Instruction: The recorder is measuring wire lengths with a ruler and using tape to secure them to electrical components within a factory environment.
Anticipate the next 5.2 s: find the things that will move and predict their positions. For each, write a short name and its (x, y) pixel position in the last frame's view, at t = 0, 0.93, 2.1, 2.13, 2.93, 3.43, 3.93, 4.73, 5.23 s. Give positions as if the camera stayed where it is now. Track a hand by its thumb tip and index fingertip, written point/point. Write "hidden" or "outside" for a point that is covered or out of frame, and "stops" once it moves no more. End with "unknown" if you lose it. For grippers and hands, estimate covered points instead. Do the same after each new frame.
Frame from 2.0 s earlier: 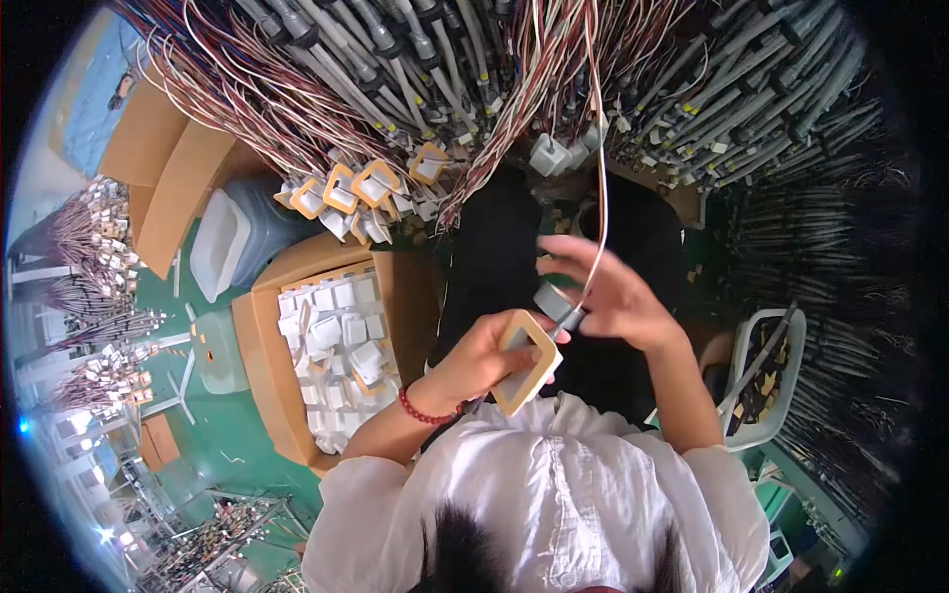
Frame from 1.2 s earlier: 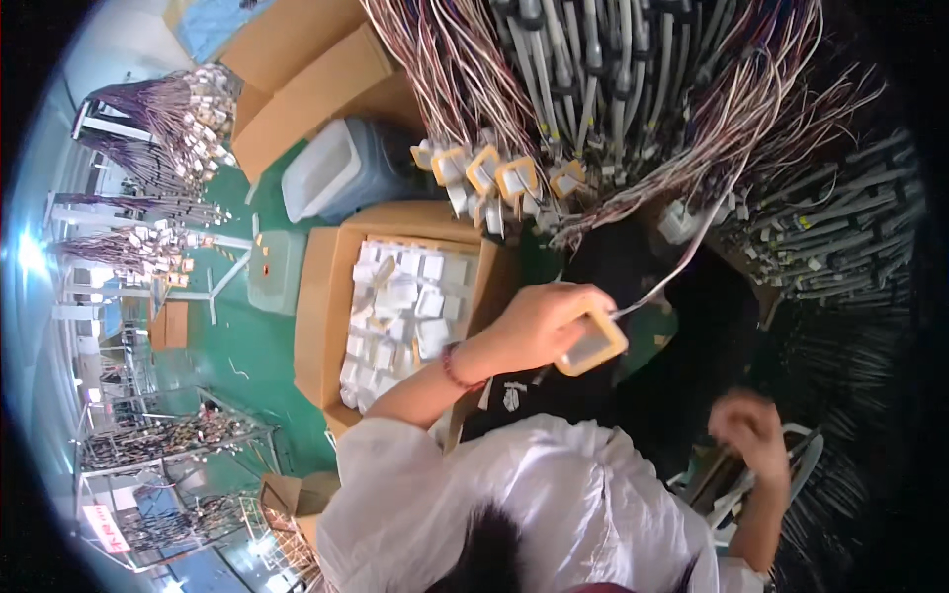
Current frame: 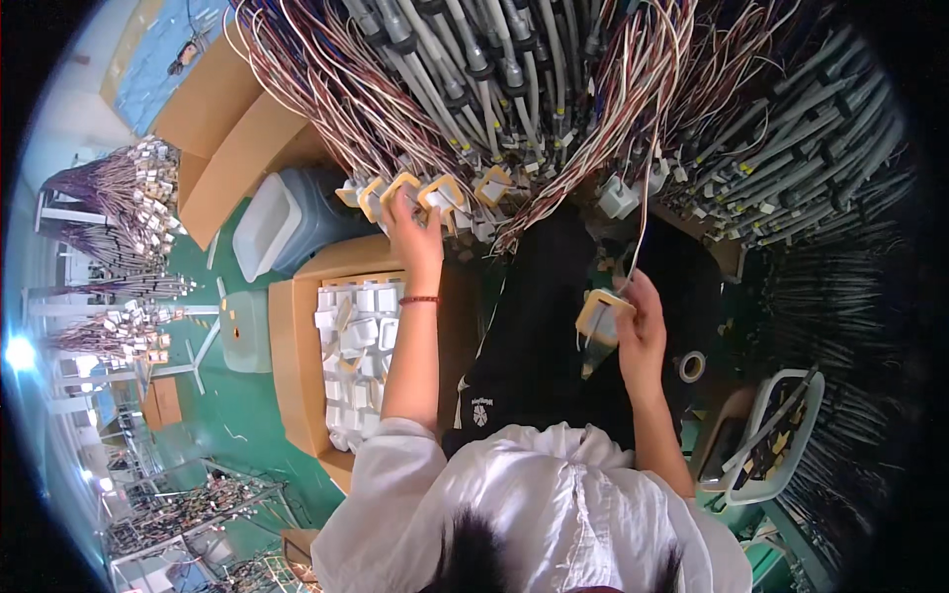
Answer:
white square housing with yellow rim and wires: (603, 317) (598, 194) stops
white square housing with yellow rim and wires: (440, 196) (536, 289) (549, 281) (549, 280) (540, 288) (534, 293) stops
steel ruler: (771, 423) (771, 423) (793, 334) (769, 327) (577, 335) (570, 340) (580, 345) stops
left hand: (433, 209)/(404, 191) (513, 277)/(526, 255) (490, 257)/(530, 225) (488, 256)/(529, 223) (516, 298)/(520, 228) (558, 317)/(519, 236) (562, 321)/(525, 242) stops
right hand: (619, 308)/(635, 272) (567, 326)/(545, 343) (783, 404)/(799, 395) (758, 406)/(778, 391) (597, 408)/(612, 364) (590, 411)/(602, 367) (590, 353)/(575, 352) (578, 355)/(572, 356) (577, 353)/(569, 354)

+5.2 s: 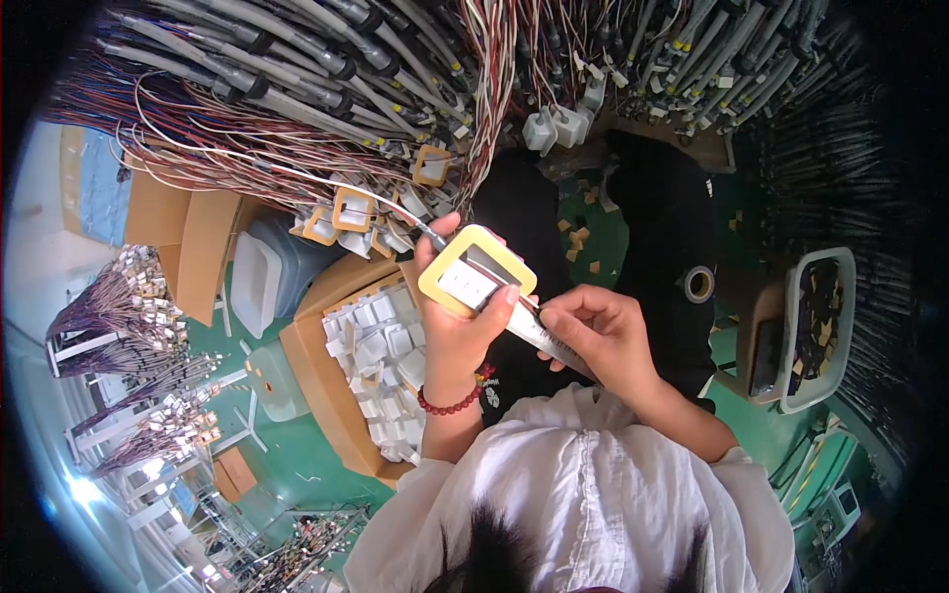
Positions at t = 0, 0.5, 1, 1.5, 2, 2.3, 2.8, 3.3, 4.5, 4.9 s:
white square housing with yellow rim and wires: (540, 132) (540, 132) (540, 132) (540, 132) (540, 132) (540, 132) (540, 132) (550, 150) (580, 272) (578, 276)
white square housing with yellow rim and wires: (477, 276) (478, 274) (482, 270) (483, 272) (481, 272) (471, 271) (354, 206) stops
steel ruler: (519, 319) (520, 318) (522, 314) (523, 321) (520, 322) (513, 312) (608, 272) (682, 252) (629, 328) (630, 335)
left hand: (515, 291)/(454, 219) (515, 288)/(457, 221) (487, 267)/(462, 222) (463, 264)/(463, 228) (464, 262)/(466, 230) (442, 270)/(452, 234) (461, 248)/(437, 227) (556, 156)/(543, 140) (576, 280)/(556, 187) (575, 283)/(555, 187)
right hand: (549, 317)/(543, 320) (549, 314)/(542, 315) (549, 313)/(542, 309) (548, 313)/(539, 313) (544, 314)/(534, 313) (537, 325)/(528, 299) (613, 277)/(596, 293) (677, 255)/(659, 254) (627, 337)/(633, 297) (632, 318)/(604, 321)

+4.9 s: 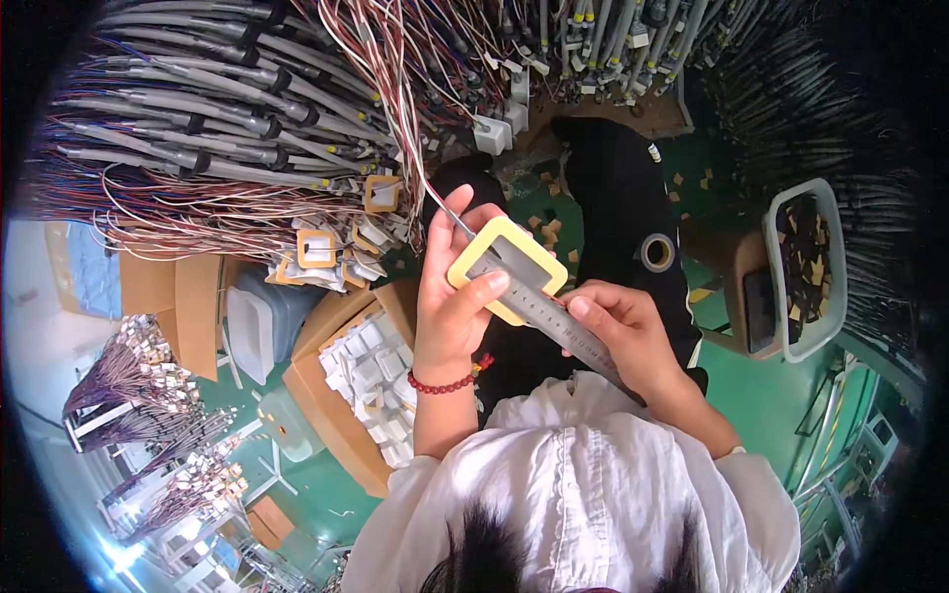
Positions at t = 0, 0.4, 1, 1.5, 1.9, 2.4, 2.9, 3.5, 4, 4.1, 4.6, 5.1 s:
white square housing with yellow rim and wires: (507, 271) (506, 274) (483, 258) (468, 248) (554, 240) (513, 171) hidden hidden hidden hidden hidden hidden
steel ruler: (552, 320) (550, 324) (550, 326) (600, 309) (832, 249) (809, 239) (794, 262) stops
red and white wire pair: hidden hidden hidden hidden hidden hidden hidden (463, 129) (474, 207) (483, 198) (509, 170) (506, 172)
right hand: (576, 301)/(553, 310) (572, 307)/(551, 321) (578, 318)/(551, 317) (627, 366)/(632, 328) (817, 249)/(831, 250) (794, 208)/(801, 194) (452, 153)/(447, 142) (468, 222)/(467, 228) (492, 321)/(493, 334) (499, 319)/(501, 328) (499, 322)/(495, 321) (506, 331)/(503, 329)

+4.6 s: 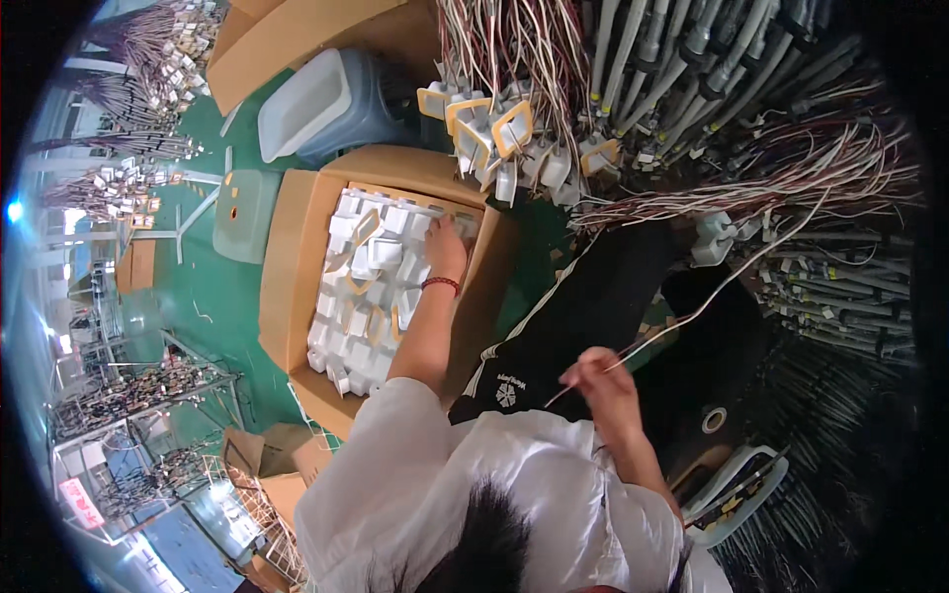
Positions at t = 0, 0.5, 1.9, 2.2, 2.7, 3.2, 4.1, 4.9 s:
white square housing with yellow rim: hidden hidden (634, 398) (636, 399) (639, 406) (645, 403) (680, 341) (687, 341)
red and white wire pair: (721, 289) (720, 289) (831, 423) (829, 423) (810, 384) (723, 312) (702, 239) (697, 232)
left hand: (460, 234)/(447, 218) (412, 224)/(399, 213) (631, 428)/(667, 369) (632, 430)/(667, 371) (638, 453)/(667, 380) (660, 390)/(673, 375) (691, 323)/(693, 313) (703, 329)/(703, 309)
right hand: (594, 361)/(588, 355) (588, 370)/(585, 365) (688, 414)/(708, 418) (673, 425)/(688, 433) (672, 411)/(670, 406) (684, 359)/(656, 333) (671, 394)/(678, 384) (669, 402)/(656, 381)

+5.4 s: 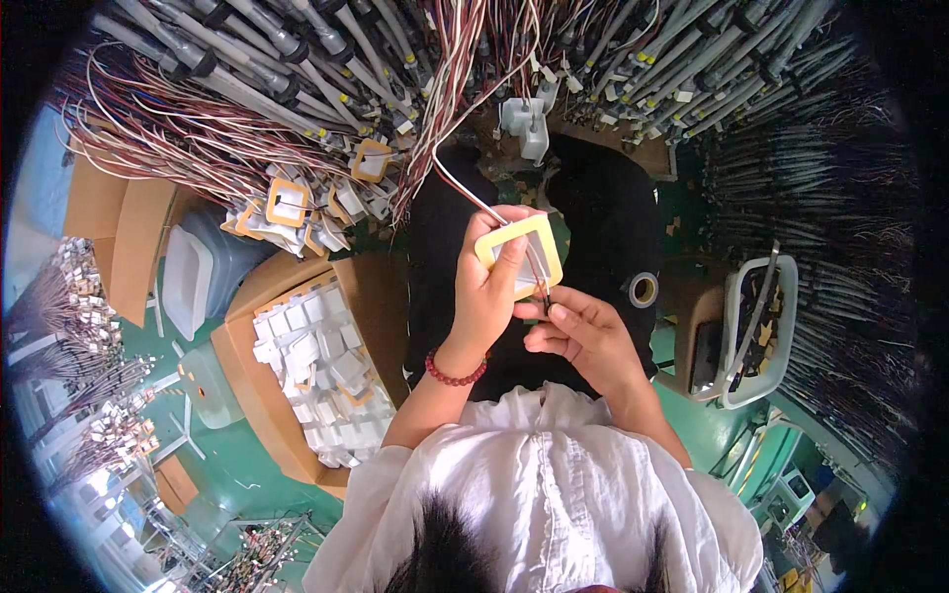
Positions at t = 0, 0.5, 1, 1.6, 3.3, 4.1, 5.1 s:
white square housing with yellow rim: (519, 256) (526, 252) (511, 241) (470, 216) (556, 214) (518, 214) (539, 208)
red and white wire pair: (437, 160) (467, 153) (485, 170) (502, 162) (595, 149) (553, 140) (546, 141)
left hand: (520, 234)/(524, 222) (533, 238)/(519, 201) (520, 294)/(548, 287) (507, 292)/(497, 234) (469, 301)/(507, 258) (458, 339)/(490, 287) (467, 360)/(495, 298)
right hand: (557, 304)/(532, 294) (550, 313)/(534, 306) (544, 314)/(528, 312) (538, 269)/(528, 270) (500, 267)/(502, 272) (514, 271)/(493, 263) (525, 291)/(513, 283)

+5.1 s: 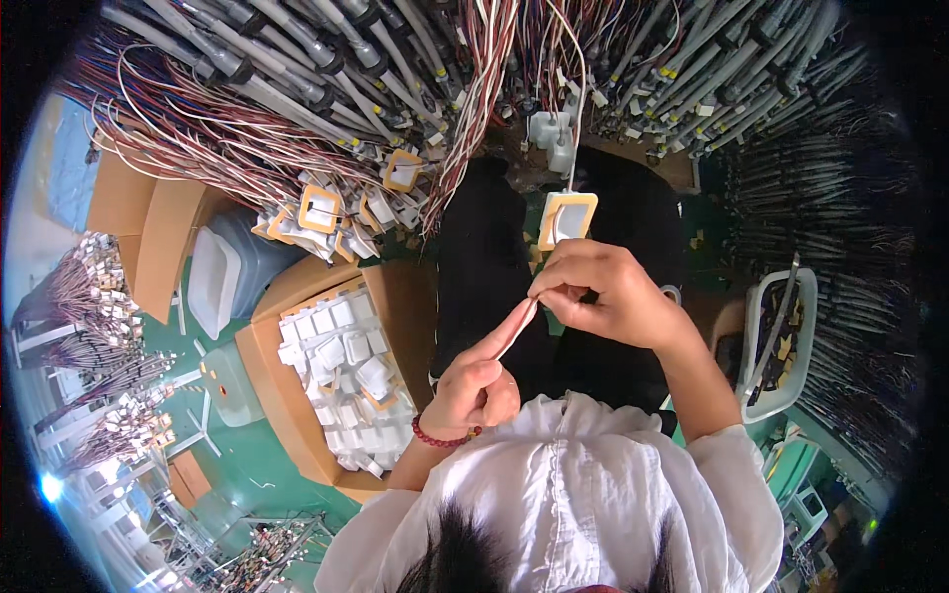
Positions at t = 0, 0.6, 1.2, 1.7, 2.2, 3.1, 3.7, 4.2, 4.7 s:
white square housing with yellow rim: (566, 221) (603, 213) (598, 204) (591, 197) (581, 197) (578, 210) (580, 208) (596, 212) (541, 198)
red and white wire pair: (574, 156) (594, 149) (581, 145) (576, 138) (571, 119) (577, 154) (579, 155) (590, 157) (547, 151)
small black foam pad: hidden hidden hidden hidden (811, 345) (558, 320) (565, 318) (575, 315) (563, 297)
left hand: (494, 366)/(523, 307) (537, 307)/(537, 300) (535, 307)/(541, 310) (532, 296)/(540, 301) (543, 300)/(554, 303) (540, 306)/(549, 305) (553, 312)/(560, 310) (563, 319)/(570, 317) (535, 298)/(548, 301)
right hand: (552, 301)/(541, 292) (563, 323)/(570, 312) (608, 315)/(613, 294) (785, 340)/(790, 338) (813, 340)/(813, 338) (579, 315)/(568, 308) (579, 317)/(577, 318) (582, 302)/(579, 302) (599, 304)/(598, 257)

